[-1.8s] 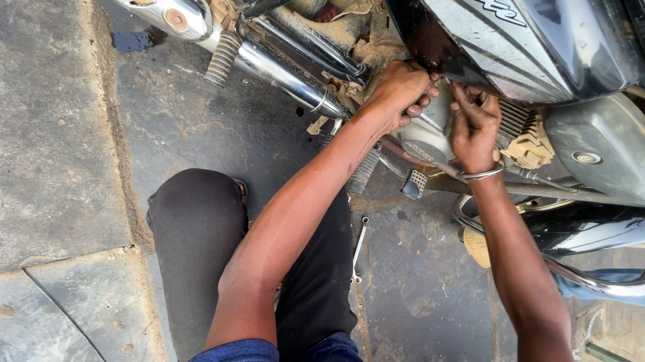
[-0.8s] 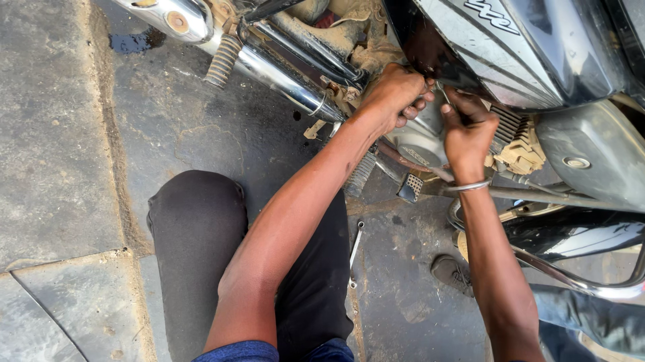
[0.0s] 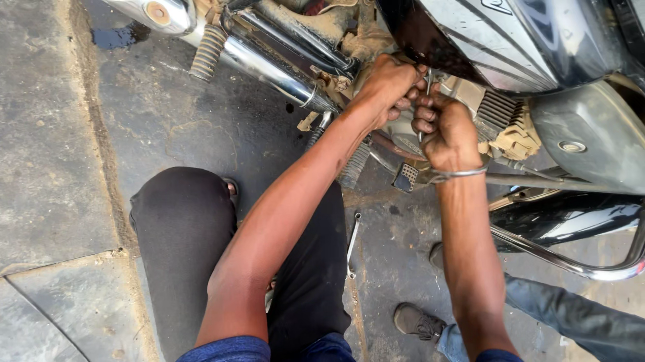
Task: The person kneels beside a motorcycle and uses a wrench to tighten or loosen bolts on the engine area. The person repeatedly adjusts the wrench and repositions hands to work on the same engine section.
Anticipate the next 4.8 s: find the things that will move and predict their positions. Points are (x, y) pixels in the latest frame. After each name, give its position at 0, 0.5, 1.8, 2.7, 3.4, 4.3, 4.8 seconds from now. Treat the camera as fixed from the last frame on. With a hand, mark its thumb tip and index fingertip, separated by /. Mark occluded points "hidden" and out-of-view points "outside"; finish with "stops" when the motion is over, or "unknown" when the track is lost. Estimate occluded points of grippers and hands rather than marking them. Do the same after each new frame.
small open-ended wrench: (426, 103) (415, 104) (425, 100) (436, 104) (426, 97) (437, 93) (443, 95)
left hand: (420, 70)/(420, 89) (412, 73)/(417, 87) (407, 76)/(413, 84) (410, 67)/(414, 82) (403, 74)/(411, 82) (411, 65)/(419, 80) (411, 74)/(419, 88)
right hand: (433, 91)/(425, 88) (422, 96)/(420, 90) (429, 76)/(423, 88) (437, 88)/(429, 92) (427, 76)/(425, 75) (437, 71)/(430, 88) (440, 72)/(437, 73)

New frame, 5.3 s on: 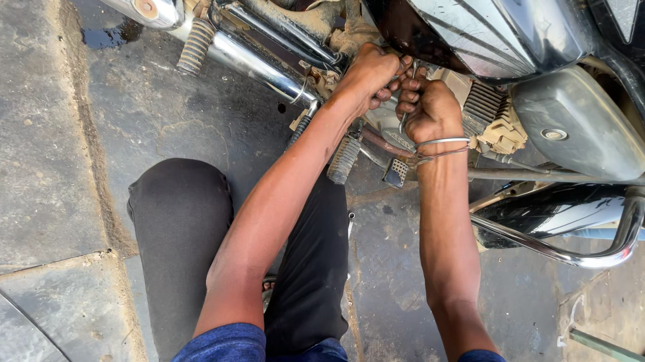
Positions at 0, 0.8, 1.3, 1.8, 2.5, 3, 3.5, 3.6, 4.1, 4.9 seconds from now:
small open-ended wrench: (409, 96) (412, 101) (427, 89) (420, 86) hidden hidden hidden hidden hidden hidden
small steel spanner: hidden (393, 72) (395, 71) (395, 69) (388, 84) hidden hidden hidden (381, 97) hidden
left hand: (403, 59)/(401, 77) (400, 53)/(400, 75) (404, 48)/(405, 77) (404, 51)/(406, 80) (393, 68)/(398, 74) (386, 85)/(390, 92) (386, 76)/(389, 86) (383, 80)/(386, 86) (389, 73)/(391, 98) (391, 75)/(390, 101)
right hand: (413, 82)/(411, 74) (418, 91)/(414, 91) (423, 68)/(420, 71) (417, 67)/(412, 78) (410, 80)/(406, 84) (397, 88)/(394, 88) unknown

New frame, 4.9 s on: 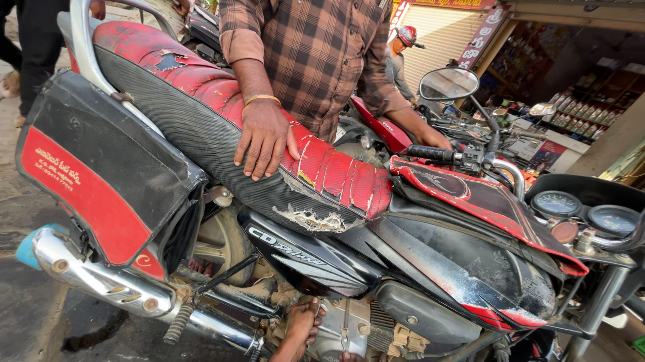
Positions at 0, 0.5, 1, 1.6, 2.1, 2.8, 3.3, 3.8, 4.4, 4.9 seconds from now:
small open-ended wrench: hidden outside outside outside (324, 288) (325, 280) (343, 342) outside hidden hidden
left hand: (316, 299)/(321, 317) (307, 287)/(309, 288) (306, 283)/(303, 284) (284, 288)/(290, 274) (295, 287)/(293, 283) (296, 296)/(296, 293) unknown
right hand: (349, 328)/(349, 332) outside outside outside (317, 292)/(319, 295) (312, 272)/(316, 270) unknown

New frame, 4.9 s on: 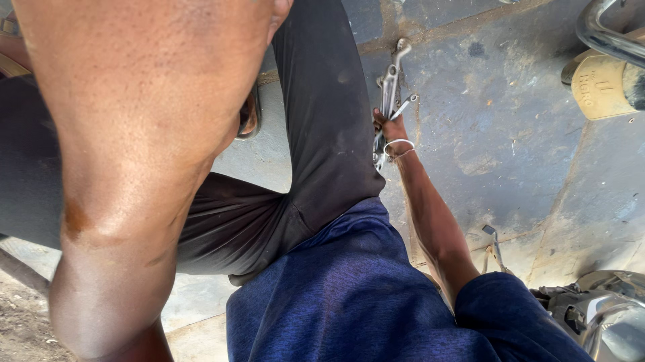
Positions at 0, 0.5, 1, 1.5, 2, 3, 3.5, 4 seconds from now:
bunch of ring spanners: (390, 104) (454, 152) (638, 37) outside outside (591, 335) (385, 211) (378, 206)
left hand: outside/(204, 29) (423, 47)/(371, 16) (545, 181)/(471, 64) unknown
right hand: (374, 106)/(378, 116) (404, 158)/(409, 160) (529, 123)/(434, 75) (481, 10)/(481, 18) (590, 174)/(577, 189) outside/(576, 351) (380, 270)/(421, 261) (381, 227)/(409, 226)

